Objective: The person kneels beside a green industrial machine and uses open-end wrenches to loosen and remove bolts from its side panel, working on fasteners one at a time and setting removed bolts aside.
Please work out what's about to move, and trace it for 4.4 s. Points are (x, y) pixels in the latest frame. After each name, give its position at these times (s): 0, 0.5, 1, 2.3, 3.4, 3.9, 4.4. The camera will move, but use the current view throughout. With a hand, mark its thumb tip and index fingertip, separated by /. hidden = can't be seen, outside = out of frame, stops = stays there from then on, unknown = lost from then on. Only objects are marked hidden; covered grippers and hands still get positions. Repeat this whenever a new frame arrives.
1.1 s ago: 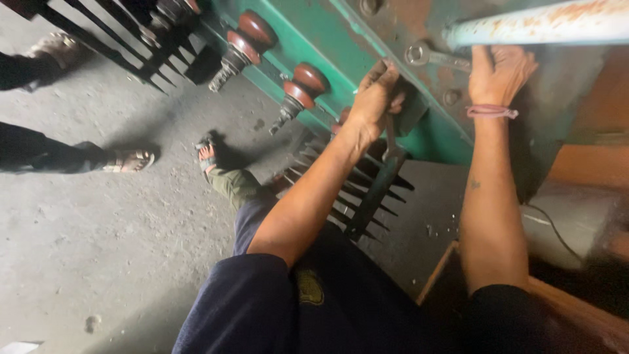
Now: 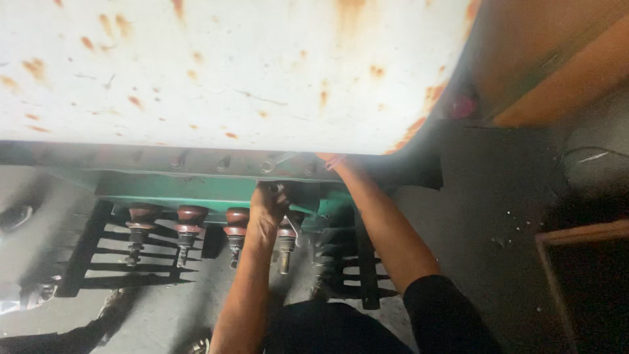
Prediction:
steel open-end wrench: (293, 225) (296, 217) (294, 223) (299, 215) (302, 216) (303, 209) (303, 215)
steel ring-end combination wrench: (290, 156) hidden hidden (308, 146) (308, 144) (309, 143) (314, 144)
left hand: (268, 177)/(274, 181) (269, 180)/(271, 183) (266, 177)/(272, 180) (274, 171)/(285, 169) (278, 168)/(290, 169) (279, 167)/(293, 172) (284, 163)/(293, 167)
right hand: (295, 123)/(302, 108) (302, 127)/(306, 118) (301, 131)/(304, 119) (308, 128)/(320, 120) (310, 127)/(322, 119) (311, 126)/(328, 127) (313, 126)/(323, 119)

